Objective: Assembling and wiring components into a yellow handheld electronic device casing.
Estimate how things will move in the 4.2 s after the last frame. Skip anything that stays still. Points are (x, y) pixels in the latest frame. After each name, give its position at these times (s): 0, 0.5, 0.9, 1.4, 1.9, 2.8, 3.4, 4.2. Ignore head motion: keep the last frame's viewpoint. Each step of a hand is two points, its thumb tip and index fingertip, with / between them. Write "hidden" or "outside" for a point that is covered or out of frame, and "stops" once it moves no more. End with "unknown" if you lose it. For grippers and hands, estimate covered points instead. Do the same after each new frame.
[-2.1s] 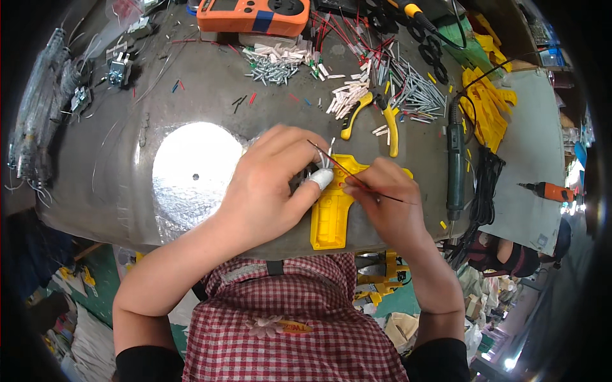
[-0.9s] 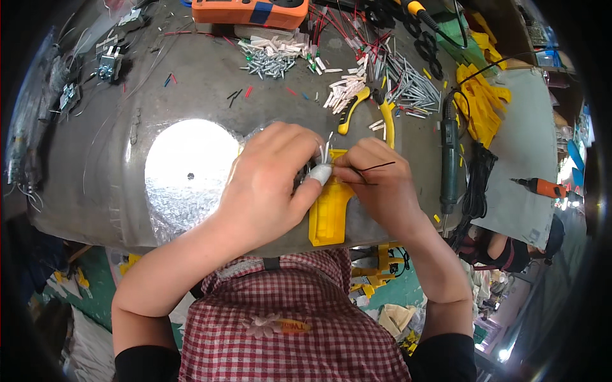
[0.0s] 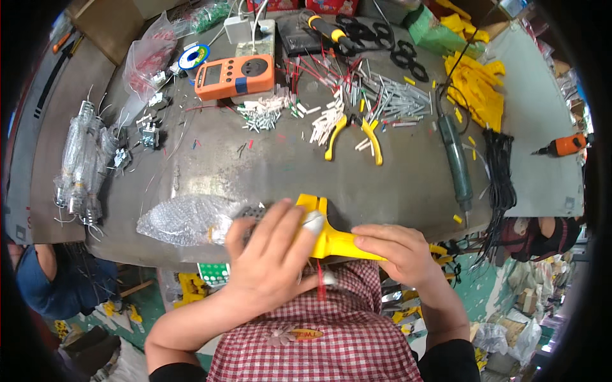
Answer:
yellow casing with bubble-wrapped metal plate: (323, 239) (322, 220) (320, 227) (335, 212) (324, 221) stops
thin red and black wires: (320, 277) (283, 280) (285, 284) (326, 209) (317, 202) (324, 208) (331, 190) (323, 202)
left hand: (318, 261)/(310, 218) (292, 234)/(302, 199) (282, 233)/(295, 195) (305, 199)/(308, 188) (296, 196)/(302, 184) (302, 195)/(301, 174) (315, 245)/(313, 232) (302, 198)/(304, 187)
right hand: (367, 250)/(356, 235) (354, 251)/(345, 225) (346, 269)/(339, 239) (361, 204)/(361, 196) (336, 216)/(338, 209) (331, 223)/(333, 210) (331, 200)/(333, 200) (317, 206)/(322, 208)

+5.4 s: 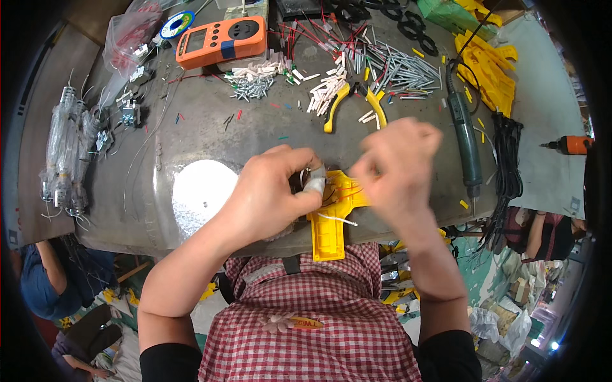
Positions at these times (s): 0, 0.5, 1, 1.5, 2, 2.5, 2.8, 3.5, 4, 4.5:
thin red and black wires: (337, 193) (331, 180) (341, 195) (320, 178) (333, 175) (330, 177) (328, 176) (300, 179) (320, 182) (297, 168)
left hand: (310, 189)/(307, 177) (312, 187)/(308, 177) (314, 190)/(310, 176) (305, 192)/(303, 178) (299, 183)/(296, 168) (297, 179)/(299, 169) (299, 181)/(300, 169) (276, 176)/(284, 151) (273, 194)/(286, 180) (288, 191)/(286, 182)
right hand: (378, 152)/(382, 147) (344, 182)/(347, 170) (416, 132)/(424, 114) (315, 198)/(323, 189) (320, 188)/(326, 184) (314, 188)/(323, 184) (312, 185)/(322, 185) (308, 192)/(316, 187) (303, 198)/(308, 191) (310, 194)/(311, 187)

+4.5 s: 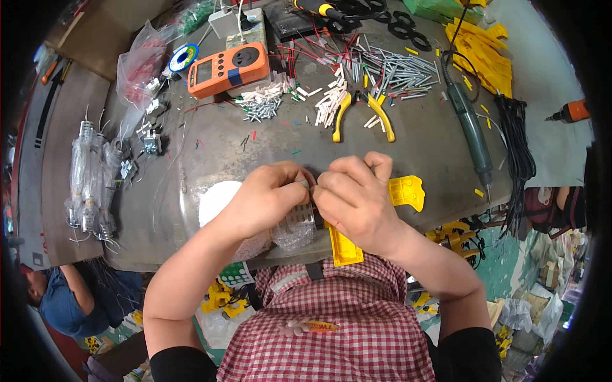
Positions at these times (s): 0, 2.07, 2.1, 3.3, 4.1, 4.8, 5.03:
thin red and black wires: (310, 179) (329, 194) (328, 195) (324, 189) (328, 205) (332, 219) (332, 219)
small white insulating sleeve: hidden hidden hidden (294, 189) (301, 189) (307, 190) (307, 190)
left hand: (304, 200)/(302, 192) (294, 159)/(294, 146) (291, 140)/(291, 124) (283, 191)/(272, 156) (278, 201)/(291, 189) (245, 186)/(242, 172) (313, 237)/(317, 218)
right hand: (324, 201)/(324, 194) (319, 199)/(328, 194) (319, 200)/(327, 195) (323, 199)/(328, 194) (315, 210)/(322, 195) (507, 159)/(514, 157) (517, 141)/(509, 145)

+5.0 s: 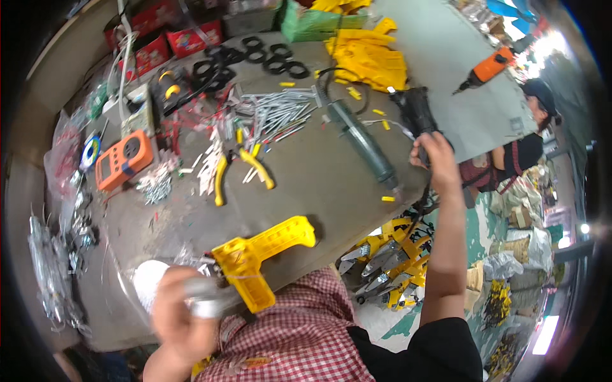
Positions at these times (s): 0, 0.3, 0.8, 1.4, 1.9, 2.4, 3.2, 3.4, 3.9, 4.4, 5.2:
bundled black power cord: (421, 119) (424, 90) (345, 140) (348, 136) (347, 140) (326, 141) (329, 143) (327, 141) (335, 142) (311, 161) (319, 161)
left hand: (210, 298)/(204, 284) (360, 314)/(358, 263) (235, 225)/(241, 198) (194, 180)/(194, 165) (210, 233)/(207, 225) (205, 235)/(201, 224) (209, 240)/(201, 224) (212, 240)/(202, 225) (222, 241)/(209, 197) (198, 275)/(205, 259) (284, 354)/(271, 349)
right hand: (424, 132)/(418, 138) (438, 97)/(401, 83) (277, 221)/(273, 211) (302, 277)/(285, 270) (245, 223)/(241, 224) (245, 188)/(249, 178) (231, 227)/(229, 216) (230, 233)/(224, 216) (245, 232)/(243, 226) (245, 252)/(235, 243) (299, 279)/(299, 274)

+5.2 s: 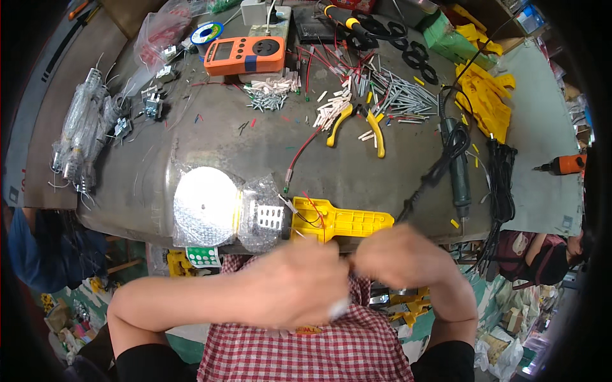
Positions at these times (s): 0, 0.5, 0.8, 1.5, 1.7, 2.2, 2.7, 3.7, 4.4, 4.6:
bundled black power cord: (451, 151) (437, 132) (435, 133) (427, 130) (426, 129) (420, 127) (414, 125) (420, 123) (418, 120) (420, 118)
left hand: (326, 315)/(320, 305) (295, 256)/(305, 240) (275, 232)/(274, 217) (286, 206)/(287, 195) (293, 210)/(294, 194) (287, 210)/(282, 170) (286, 210)/(285, 194) (291, 203)/(281, 156) (294, 199)/(279, 155) (291, 203)/(290, 168)
right hand: (371, 247)/(374, 242) (337, 222)/(332, 212) (318, 202)/(325, 194) (304, 225)/(311, 216) (314, 216)/(317, 206) (322, 191)/(325, 187) (315, 198)/(317, 189) (314, 196)/(314, 177) (310, 191)/(312, 181) (308, 194)/(309, 187)

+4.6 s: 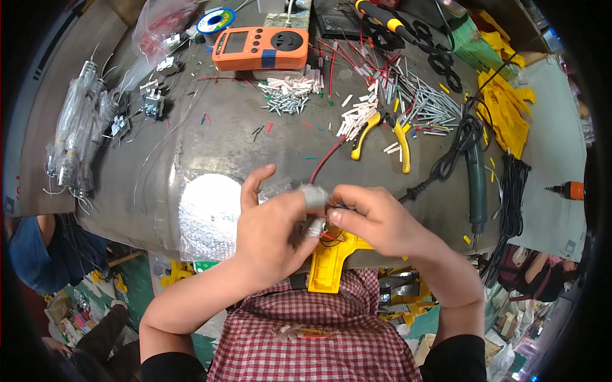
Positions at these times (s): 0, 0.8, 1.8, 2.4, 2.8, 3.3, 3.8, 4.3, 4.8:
bundled black power cord: (459, 145) (475, 157) (475, 158) (477, 157) (477, 151) (473, 147) (472, 148) stops
small white insulating sleeve: hidden hidden hidden hidden hidden hidden (313, 142) (322, 186) (337, 201)
left hand: (312, 224)/(315, 189) (316, 218)/(344, 198) (330, 204)/(327, 193) (329, 215)/(331, 197) (326, 214)/(329, 198) (354, 97)/(358, 81) (324, 147)/(329, 121) (314, 190)/(323, 153) (325, 205)/(342, 164)
right hand: (332, 216)/(332, 206) (349, 223)/(341, 217) (357, 215)/(364, 206) (352, 221)/(356, 212) (347, 226)/(362, 220) (337, 220)/(352, 214) (345, 214)/(353, 208) stops

